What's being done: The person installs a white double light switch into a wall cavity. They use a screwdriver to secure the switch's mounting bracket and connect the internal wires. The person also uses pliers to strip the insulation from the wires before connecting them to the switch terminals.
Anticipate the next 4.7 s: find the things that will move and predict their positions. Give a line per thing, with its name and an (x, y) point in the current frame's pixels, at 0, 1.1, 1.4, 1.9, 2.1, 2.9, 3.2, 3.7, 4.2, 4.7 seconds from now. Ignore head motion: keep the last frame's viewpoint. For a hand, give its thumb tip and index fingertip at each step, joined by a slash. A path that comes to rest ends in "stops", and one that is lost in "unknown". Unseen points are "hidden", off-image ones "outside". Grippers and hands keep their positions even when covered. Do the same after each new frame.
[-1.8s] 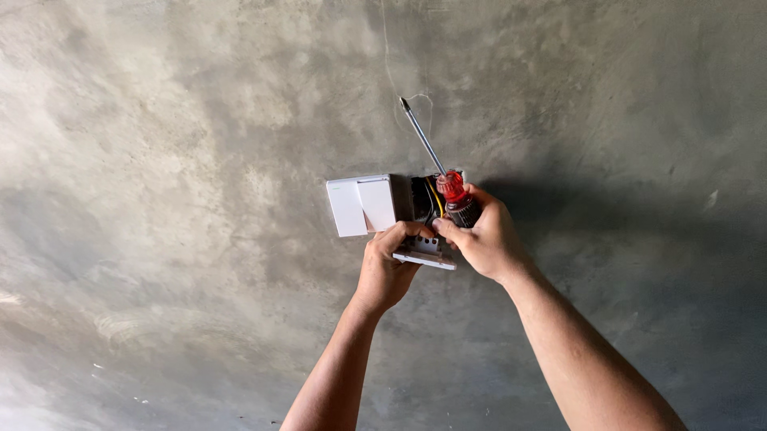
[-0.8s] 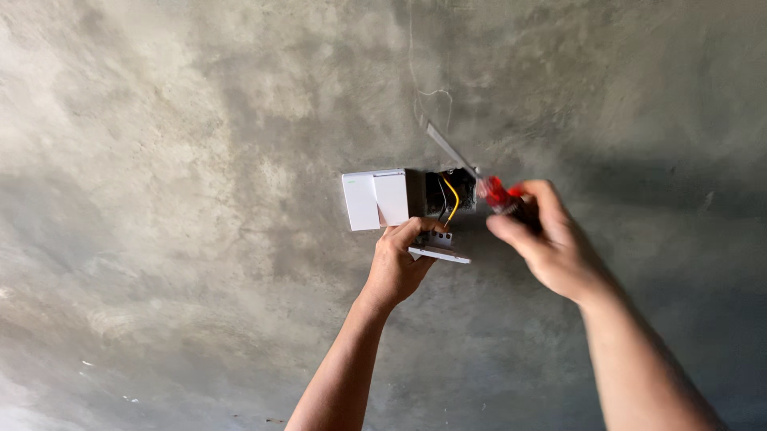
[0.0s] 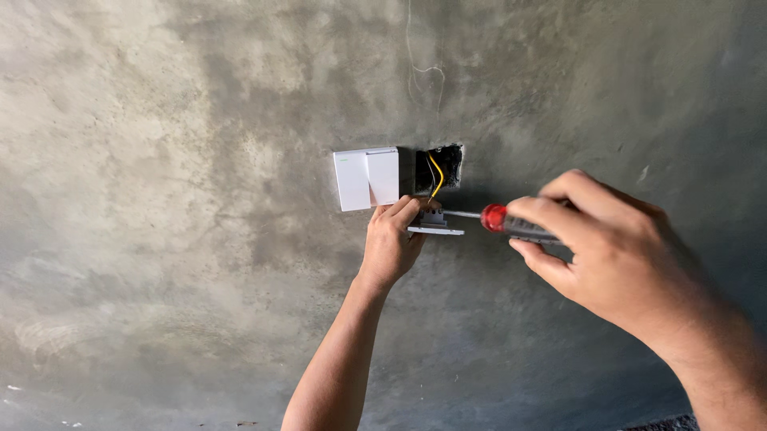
red and black screwdriver: (493, 218) (489, 219) (510, 225) (494, 148) (454, 152) (432, 323) outside outside outside outside
yellow wire: (440, 175) (440, 175) (440, 175) (440, 175) (437, 174) (443, 155) stops
left hand: (429, 228)/(435, 204) (421, 227)/(431, 206) (423, 228)/(430, 205) (426, 228)/(436, 198) (424, 234)/(431, 201) (426, 317)/(434, 312) (349, 424)/(363, 424) outside outside outside/(395, 424)
right hand: (520, 249)/(514, 214) (508, 253)/(517, 206) (548, 249)/(553, 212) (468, 185)/(493, 177) (437, 185)/(455, 177) (436, 341)/(439, 329) outside outside/(438, 408) outside outside

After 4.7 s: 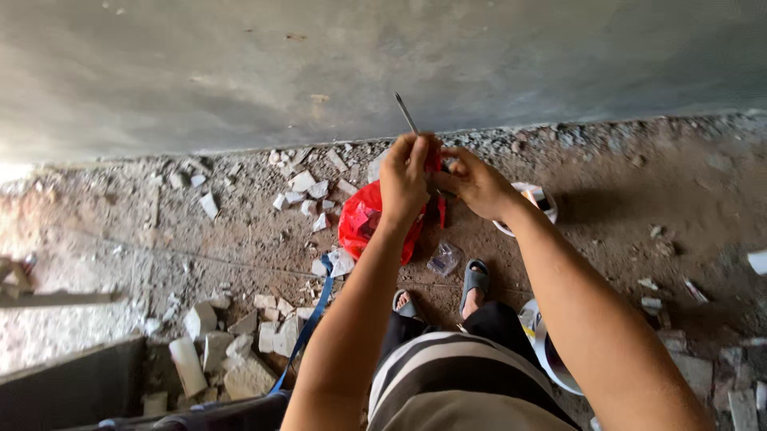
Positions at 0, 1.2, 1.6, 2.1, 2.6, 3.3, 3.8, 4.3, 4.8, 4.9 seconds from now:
orange-handled pliers: hidden (389, 279) (427, 219) (617, 92) outside outside outside outside outside outside
left hand: (422, 140)/(431, 136) (363, 250)/(357, 248) (410, 208)/(419, 207) outside outside outside outside outside outside outside
right hand: (438, 177)/(435, 159) (396, 289)/(401, 290) (441, 231)/(438, 247) (616, 117)/(586, 115) (686, 30)/(660, 27) outside outside outside outside outside

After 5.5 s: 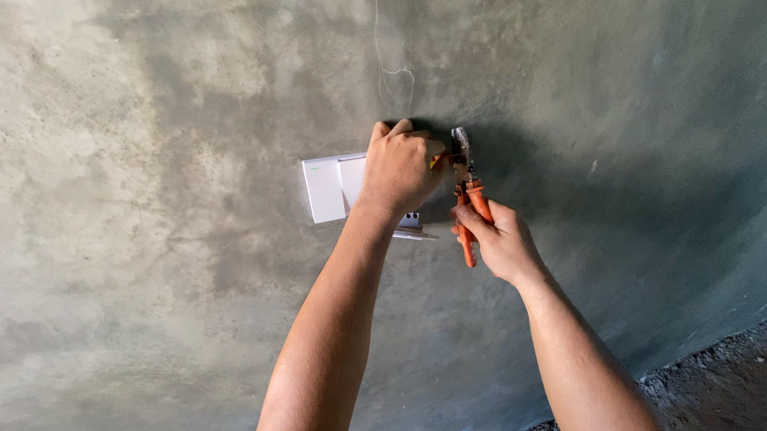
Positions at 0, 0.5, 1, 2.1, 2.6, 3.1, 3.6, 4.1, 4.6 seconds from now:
orange-handled pliers: (469, 193) (470, 188) (469, 186) (471, 187) (471, 191) (469, 192) (499, 183) (515, 220) (515, 243)
left hand: (446, 162)/(439, 156) (448, 164)/(443, 155) (447, 159)/(440, 159) (446, 166)/(436, 165) (449, 168)/(440, 167) (446, 167)/(447, 162) (443, 163)/(447, 160) (442, 155)/(439, 153) (433, 172)/(433, 164)
right hand: (461, 206)/(453, 214) (460, 205)/(462, 206) (461, 206)/(465, 212) (466, 207)/(479, 189) (454, 205)/(464, 203) (453, 211)/(463, 201) (474, 200)/(475, 191) (495, 236)/(490, 232) (502, 258)/(486, 245)

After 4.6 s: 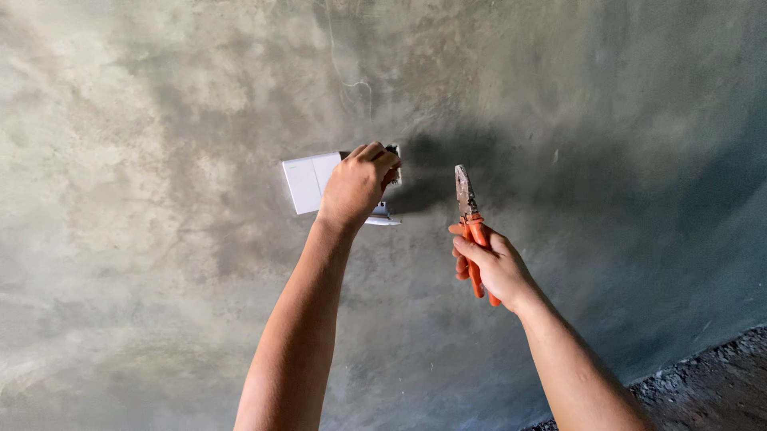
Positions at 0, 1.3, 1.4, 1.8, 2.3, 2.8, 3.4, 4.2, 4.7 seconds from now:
orange-handled pliers: (471, 226) (466, 243) (467, 243) (458, 257) outside outside outside hidden hidden
left hand: (395, 171)/(394, 164) (395, 171)/(397, 160) (399, 173)/(394, 164) (383, 166)/(381, 158) outside outside outside outside outside
right hand: (458, 239)/(451, 231) (453, 257)/(446, 249) (454, 257)/(447, 249) (449, 279)/(444, 263) outside outside outside outside outside

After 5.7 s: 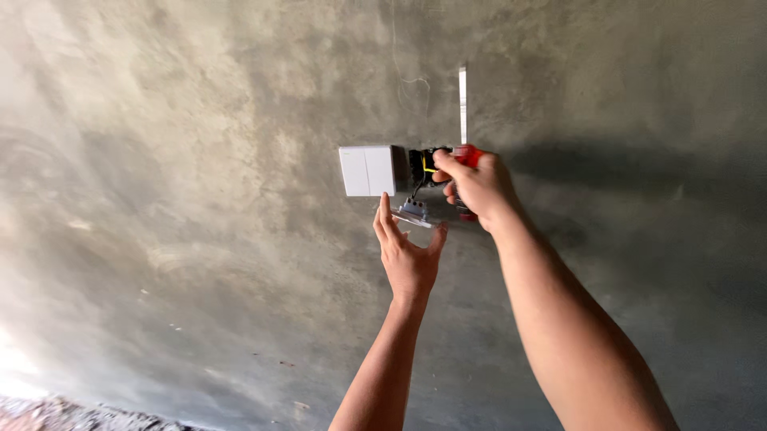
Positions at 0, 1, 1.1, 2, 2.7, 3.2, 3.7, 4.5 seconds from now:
red and black screwdriver: (465, 156) (444, 173) (444, 176) (446, 187) (454, 185) (454, 185) (455, 184) (459, 172)
white switch with terminal block: (413, 215) (404, 211) (406, 209) (410, 210) (423, 220) (424, 219) (430, 220) (431, 213)
left hand: (444, 227)/(380, 193) (417, 220)/(384, 194) (422, 223)/(388, 197) (422, 225)/(396, 201) (445, 234)/(409, 218) (447, 232)/(408, 218) (436, 234)/(412, 213) (423, 221)/(422, 215)
right hand: (439, 154)/(440, 164) (426, 191)/(421, 187) (428, 194)/(423, 189) (422, 192)/(422, 191) (433, 195)/(432, 193) (432, 194)/(431, 193) (434, 194)/(433, 192) (438, 182)/(439, 179)

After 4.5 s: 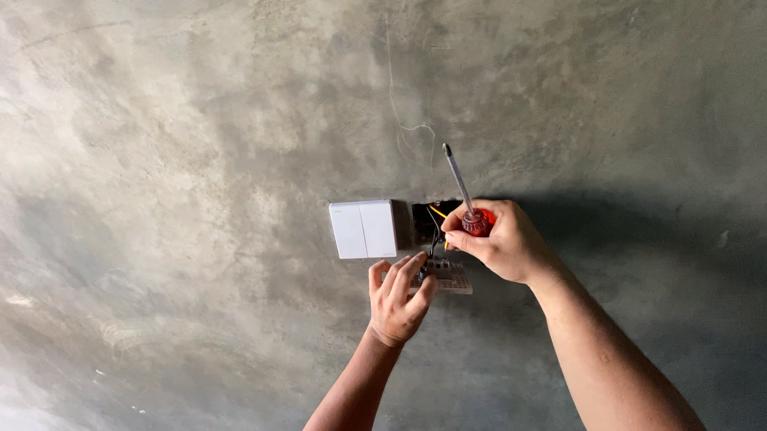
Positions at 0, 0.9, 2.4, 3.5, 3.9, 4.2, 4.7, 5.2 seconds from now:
red and black screwdriver: (475, 221) (475, 220) (473, 233) (451, 237) (455, 240) (553, 297) (559, 405) (616, 414)
white switch with terminal block: (443, 277) (445, 274) (437, 280) (432, 286) (428, 284) (421, 280) (429, 269) (434, 260)
yellow wire: (445, 219) (442, 220) (433, 223) (424, 233) (425, 231) (424, 228) (431, 221) (434, 214)
left hand: (430, 280)/(431, 277) (430, 278)/(431, 269) (430, 275)/(412, 259) (424, 273)/(408, 261) (416, 281)/(411, 239) (414, 271)/(416, 234) (416, 261)/(424, 225) (423, 256)/(428, 221)
right hand: (449, 235)/(449, 230) (446, 238)/(448, 234) (441, 242)/(439, 238) (425, 242)/(430, 231) (424, 244)/(430, 228) (544, 255)/(547, 274) (542, 395)/(543, 368) outside/(619, 374)

